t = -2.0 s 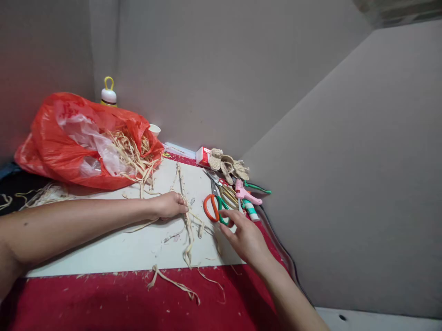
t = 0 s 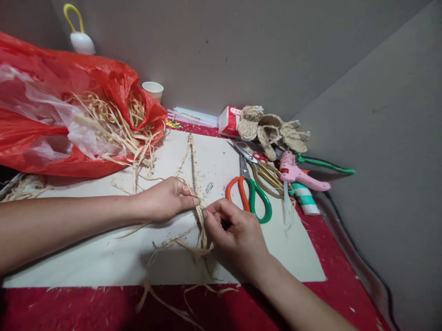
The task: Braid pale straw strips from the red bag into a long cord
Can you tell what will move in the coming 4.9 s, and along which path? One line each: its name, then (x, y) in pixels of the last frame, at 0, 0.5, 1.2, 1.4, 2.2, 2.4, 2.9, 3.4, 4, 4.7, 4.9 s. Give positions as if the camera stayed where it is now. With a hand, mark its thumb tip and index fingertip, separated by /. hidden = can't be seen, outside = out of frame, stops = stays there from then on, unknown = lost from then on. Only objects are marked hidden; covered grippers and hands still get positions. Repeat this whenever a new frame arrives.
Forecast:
braided straw cord: (199, 202) (196, 201) (193, 199) (194, 194) (195, 197) (195, 196) (193, 195) (192, 192) (190, 191) (194, 192) (195, 191)
short straw scrap: hidden (205, 236) hidden (108, 21) hidden hidden hidden hidden hidden hidden hidden
left hand: (204, 203)/(201, 215) (203, 203)/(191, 215) (198, 204)/(184, 212) (195, 204)/(186, 213) (199, 202)/(190, 213) (197, 204)/(190, 216) (201, 202)/(192, 213) (196, 202)/(184, 212) (203, 196)/(197, 212) (199, 203)/(192, 216) (199, 202)/(192, 213)
right hand: (207, 212)/(209, 223) (210, 202)/(207, 204) unknown

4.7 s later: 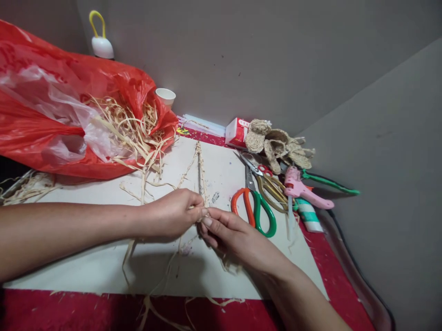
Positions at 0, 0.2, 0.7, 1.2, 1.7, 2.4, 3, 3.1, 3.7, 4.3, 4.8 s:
left hand: (209, 213)/(201, 226) (209, 212)/(201, 223) (204, 216)/(199, 225) (198, 219)/(192, 229) (199, 227)/(201, 228) (210, 216)/(203, 228) (200, 216)/(200, 232) (200, 216)/(200, 230) (209, 217)/(200, 227) (211, 218)/(201, 228) (218, 215)/(208, 228)
right hand: (201, 216)/(203, 234) (203, 216)/(202, 229) (204, 214)/(211, 235) (200, 212)/(200, 231) (198, 211)/(212, 235) (203, 212)/(208, 230) (202, 216)/(201, 230) (202, 216)/(199, 230) (203, 222)/(204, 234) (198, 230)/(202, 248) (185, 298)/(195, 317)

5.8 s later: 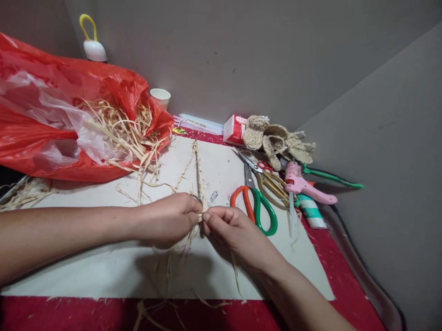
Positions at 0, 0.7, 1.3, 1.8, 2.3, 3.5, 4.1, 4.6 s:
left hand: (203, 220)/(199, 235) (204, 237)/(207, 231) (187, 206)/(171, 211) (202, 206)/(198, 221) (196, 209)/(195, 228) (210, 219)/(198, 231) (213, 223)/(205, 233) (215, 222)/(210, 238)
right hand: (202, 215)/(208, 235) (196, 218)/(201, 240) (199, 219)/(199, 232) (200, 220)/(199, 232) (198, 222)/(198, 236) (200, 236)/(206, 259) (165, 302)/(173, 317) (212, 200)/(207, 214)

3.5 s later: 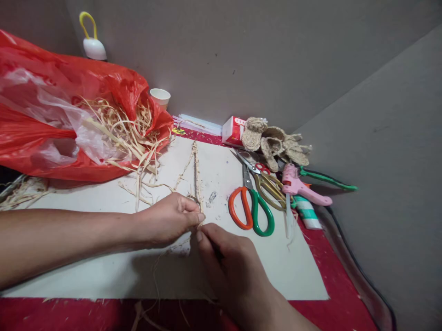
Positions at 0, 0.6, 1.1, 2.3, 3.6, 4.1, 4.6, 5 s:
braided straw cord: (200, 202) (204, 205) (206, 203) (201, 202) (198, 206) (220, 195) (226, 195) (228, 193)
long pale straw strip: hidden hidden hidden (141, 194) (141, 194) (141, 194) (143, 200) (148, 172)
left hand: (208, 219)/(197, 231) (211, 223)/(204, 233) (214, 223)/(209, 238) (205, 236)/(207, 239) (177, 204)/(162, 201) (164, 147)/(153, 152) (148, 191)/(147, 192) (156, 172)/(167, 177)
right hand: (199, 236)/(205, 259) (163, 302)/(171, 317) (211, 201)/(205, 214) (197, 217)/(204, 246) (196, 222)/(195, 236) (232, 216)/(232, 225) (236, 214)/(232, 223) (238, 211)/(236, 221)

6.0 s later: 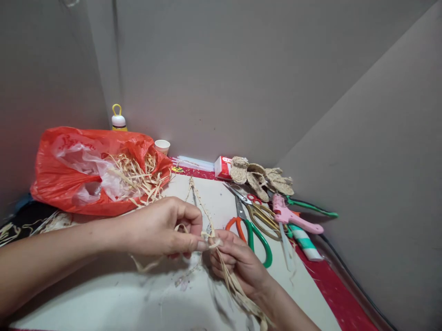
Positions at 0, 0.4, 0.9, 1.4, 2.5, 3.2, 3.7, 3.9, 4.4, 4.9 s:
long pale straw strip: (178, 241) (202, 249) (200, 234) (197, 235) (200, 243) (197, 235) hidden hidden hidden hidden
left hand: (211, 248)/(197, 248) (195, 238)/(196, 249) (191, 241)/(189, 249) (189, 236)/(184, 245) (191, 249)/(191, 248) (200, 230)/(197, 233) (199, 236)/(201, 237) (197, 239)/(198, 247) (199, 239)/(196, 247) (200, 240)/(192, 249)
right hand: (215, 241)/(215, 250) (212, 240)/(211, 250) (204, 241)/(203, 250) (202, 241)/(200, 251) (202, 239)/(201, 251) (204, 238)/(202, 246) (203, 240)/(203, 250) (202, 242)/(203, 252) (204, 242)/(205, 254) (205, 241)/(209, 256)

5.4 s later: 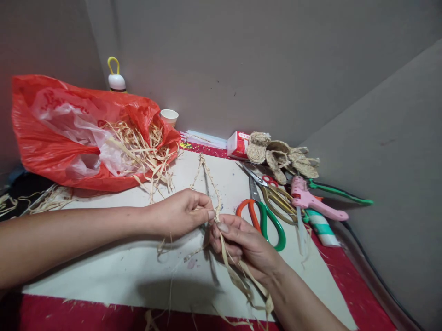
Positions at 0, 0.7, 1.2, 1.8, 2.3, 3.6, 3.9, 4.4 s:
braided straw cord: (218, 211) (221, 212) (221, 212) (217, 211) (220, 211) (212, 212) (210, 214) (210, 216)
left hand: (219, 214)/(209, 225) (220, 227)/(217, 225) (216, 222)/(213, 229) (215, 219)/(201, 230) (224, 216)/(213, 227) (212, 224)/(203, 232) (210, 231)/(199, 233) (211, 233)/(201, 238)
right hand: (218, 224)/(218, 236) (222, 227)/(224, 239) (223, 226)/(223, 238) (217, 227)/(216, 240) (216, 226)/(218, 241) (210, 230)/(219, 246) (210, 240)/(216, 248) (209, 238)/(220, 262)

